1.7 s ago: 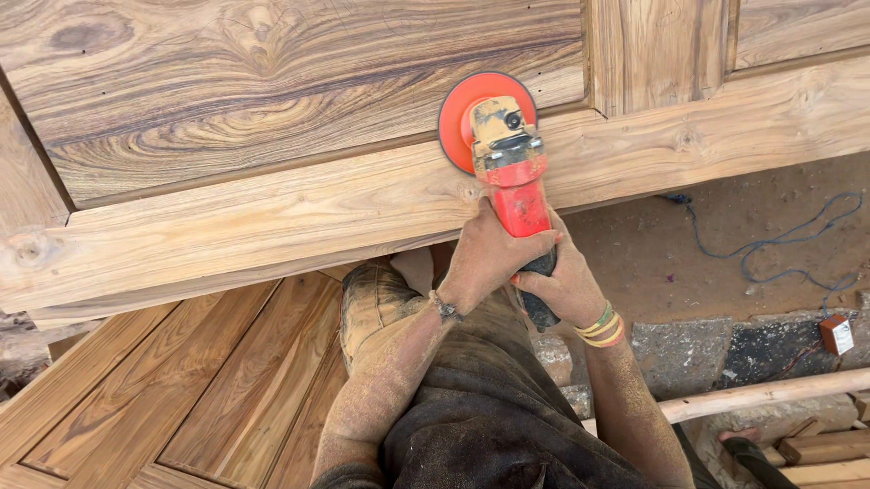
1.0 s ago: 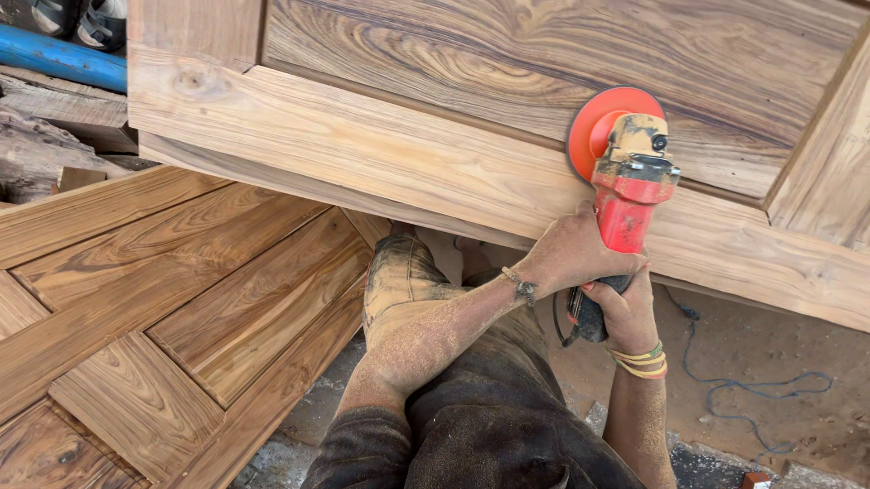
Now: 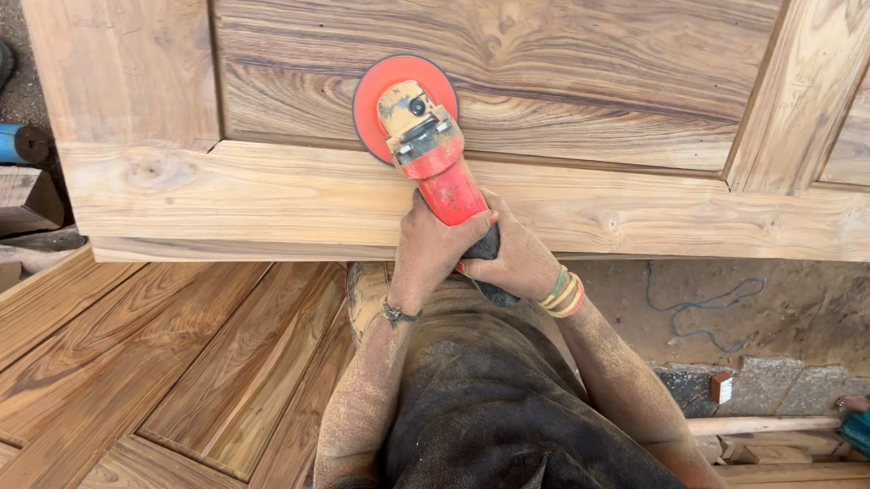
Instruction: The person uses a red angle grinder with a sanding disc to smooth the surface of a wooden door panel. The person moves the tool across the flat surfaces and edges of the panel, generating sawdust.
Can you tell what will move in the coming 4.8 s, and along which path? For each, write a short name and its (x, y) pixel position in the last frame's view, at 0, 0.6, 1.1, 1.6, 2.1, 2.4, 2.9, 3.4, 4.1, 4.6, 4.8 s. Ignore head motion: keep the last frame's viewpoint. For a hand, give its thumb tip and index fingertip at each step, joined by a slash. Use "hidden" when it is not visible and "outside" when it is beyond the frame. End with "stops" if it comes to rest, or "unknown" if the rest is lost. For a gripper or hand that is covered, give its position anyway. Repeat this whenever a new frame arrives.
red angle grinder with sanding disc: (435, 163) (716, 206) (577, 206) (281, 145) (500, 157) (629, 174) (749, 199) (562, 157) (384, 110) (327, 111) (350, 120)
left hand: (491, 219)/(451, 191) (736, 273)/(697, 249) (599, 271)/(570, 253) (345, 195)/(314, 173) (551, 213)/(508, 183) (666, 232)/(617, 197) (759, 262)/(720, 231) (590, 227)/(557, 191) (429, 171)/(398, 140) (383, 160)/(341, 138) (410, 165)/(366, 148)
right hand: (460, 269)/(469, 191) (675, 290)/(678, 268) (549, 301)/(547, 277) (326, 255)/(343, 200) (511, 261)/(527, 211) (617, 269)/(629, 233) (706, 273)/(709, 251) (539, 254)/(539, 234) (414, 222)/(422, 180) (377, 220)/(374, 163) (401, 226)/(396, 168)

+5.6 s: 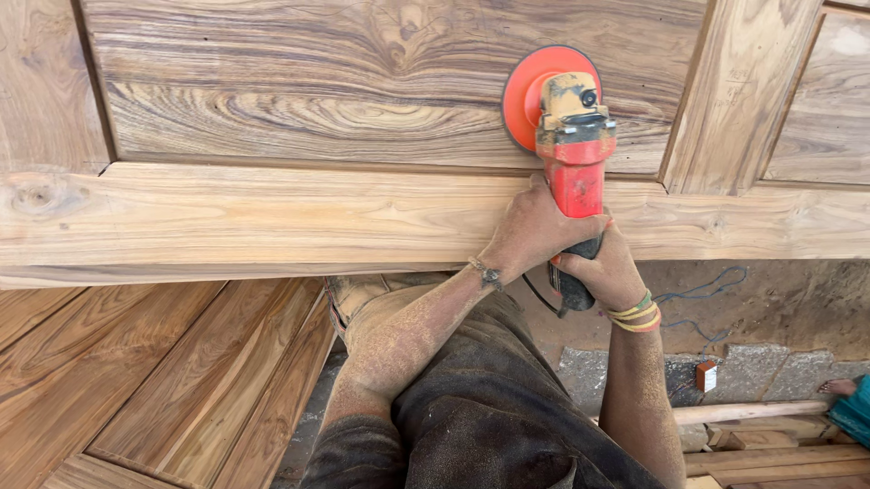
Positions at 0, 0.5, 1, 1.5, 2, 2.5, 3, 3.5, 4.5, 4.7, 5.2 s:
red angle grinder with sanding disc: (575, 158) (646, 196) (259, 162) (407, 138) (432, 174) (463, 194) (445, 172) (259, 95) (458, 132) (550, 138) (703, 156)
left hand: (605, 223)/(559, 190) (651, 264)/(616, 231) (315, 212)/(285, 183) (437, 210)/(420, 188) (464, 230)/(441, 189) (497, 238)/(473, 202) (481, 228)/(436, 193) (318, 159)/(285, 139) (510, 188)/(479, 159) (594, 196)/(551, 169) (717, 221)/(664, 180)
right hand: (560, 261)/(563, 239) (598, 280)/(596, 263) (305, 270)/(323, 216) (406, 252)/(423, 216) (429, 284)/(467, 201) (485, 300)/(503, 211) (454, 280)/(460, 201) (304, 231)/(315, 142) (483, 251)/(501, 155) (552, 252)/(581, 160) (662, 250)/(678, 212)

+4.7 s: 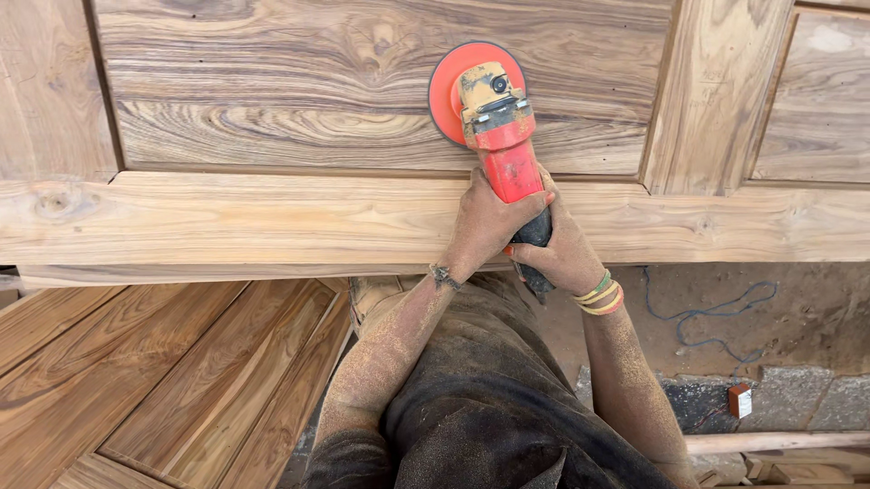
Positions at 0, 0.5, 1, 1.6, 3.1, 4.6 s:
red angle grinder with sanding disc: (504, 140) (665, 153) (493, 135) (170, 97) (632, 141) (184, 55)
left hand: (550, 193)/(514, 171) (684, 216)/(634, 180) (524, 200)/(489, 166) (221, 141)/(211, 123) (645, 212)/(612, 187) (237, 99)/(236, 91)
right hand: (511, 248)/(533, 158) (628, 246)/(645, 209) (473, 238)/(488, 197) (236, 210)/(244, 122) (586, 233)/(606, 199) (247, 174)/(247, 92)

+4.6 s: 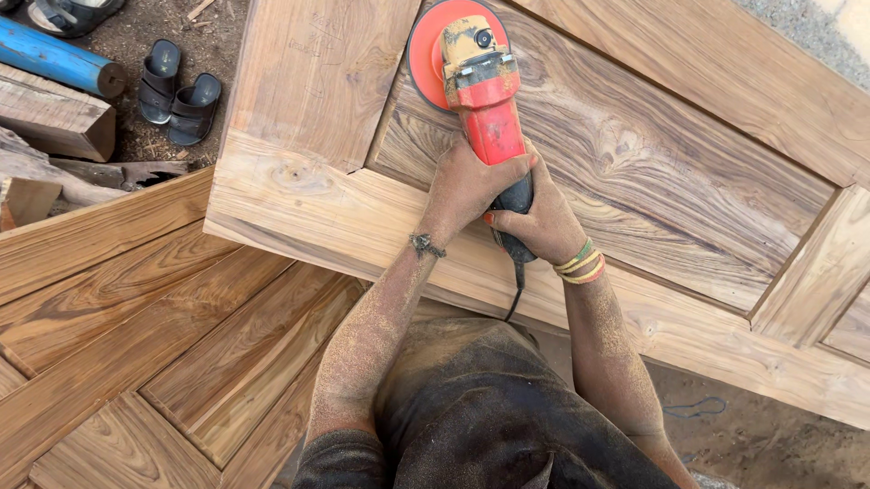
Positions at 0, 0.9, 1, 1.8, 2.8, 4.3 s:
red angle grinder with sanding disc: (488, 103) (689, 224) (706, 234) (744, 248) (608, 174) (618, 206)
left hand: (532, 163)/(502, 142) (719, 286)/(665, 242) (734, 295)/(684, 251) (746, 312)/(705, 272) (640, 231)/(606, 197) (654, 262)/(621, 231)
right hand: (492, 217)/(514, 148) (666, 315)/(700, 247) (685, 327)/(711, 263) (690, 322)/(696, 300) (594, 270)/(624, 206) (613, 305)/(635, 244)

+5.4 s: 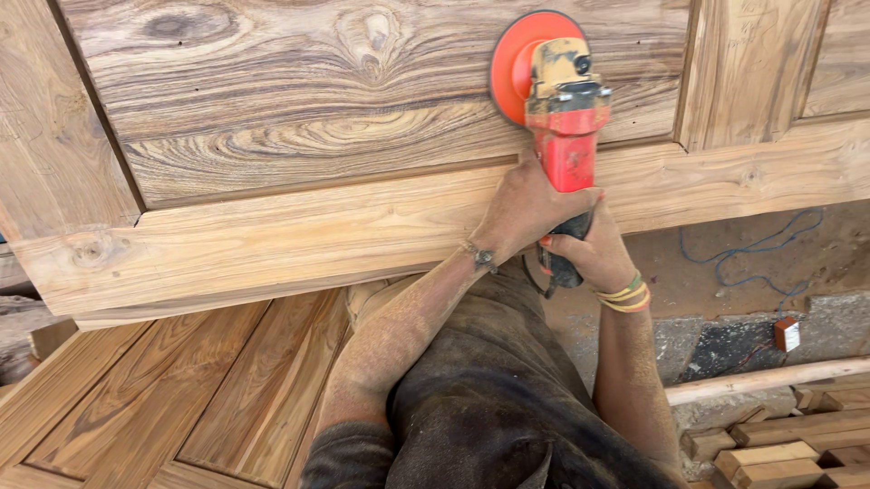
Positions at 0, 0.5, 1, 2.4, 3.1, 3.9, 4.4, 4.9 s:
red angle grinder with sanding disc: (567, 129) (324, 146) (553, 132) (462, 135) (180, 62) (195, 54) (370, 22) (552, 17)
left hand: (599, 192)/(553, 160) (380, 198)/(354, 175) (603, 185)/(554, 155) (510, 196)/(463, 164) (253, 115)/(231, 102) (264, 98)/(235, 80) (439, 81)/(391, 63) (617, 78)/(552, 56)
right hand: (548, 239)/(555, 208) (367, 258)/(386, 200) (561, 243)/(583, 190) (478, 250)/(487, 165) (251, 189)/(250, 119) (258, 174)/(251, 92) (403, 155)/(408, 55) (572, 144)/(580, 43)

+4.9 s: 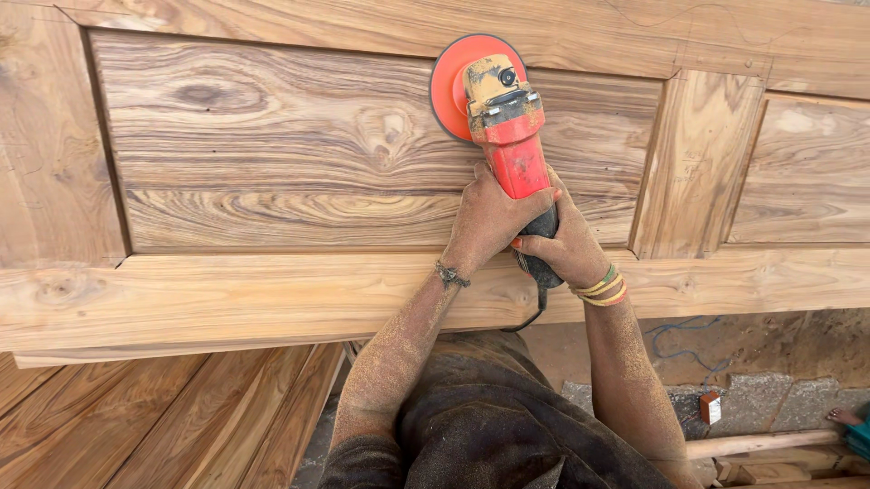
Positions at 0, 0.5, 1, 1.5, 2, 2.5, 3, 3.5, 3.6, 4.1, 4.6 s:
red angle grinder with sanding disc: (511, 136) (636, 150) (684, 173) (402, 169) (386, 158) (677, 172) (695, 173) (657, 211) (647, 228) (573, 282) (261, 211)
left hand: (559, 194)/(509, 162) (670, 210)/(613, 185) (703, 238)/(648, 193) (452, 222)/(417, 188) (442, 206)/(411, 178) (698, 234)/(646, 203) (708, 238)/(657, 204) (676, 276)/(634, 244) (665, 294)/(612, 256) (585, 349)/(556, 313) (318, 258)/(295, 227)
right hand: (518, 244)/(532, 161) (628, 249)/(639, 186) (653, 261)/(666, 227) (428, 273)/(442, 186) (423, 264)/(434, 172) (651, 261)/(665, 221) (660, 263)/(678, 228) (629, 296)/(640, 263) (621, 315)/(633, 283) (540, 366)/(559, 326) (317, 308)/(309, 227)

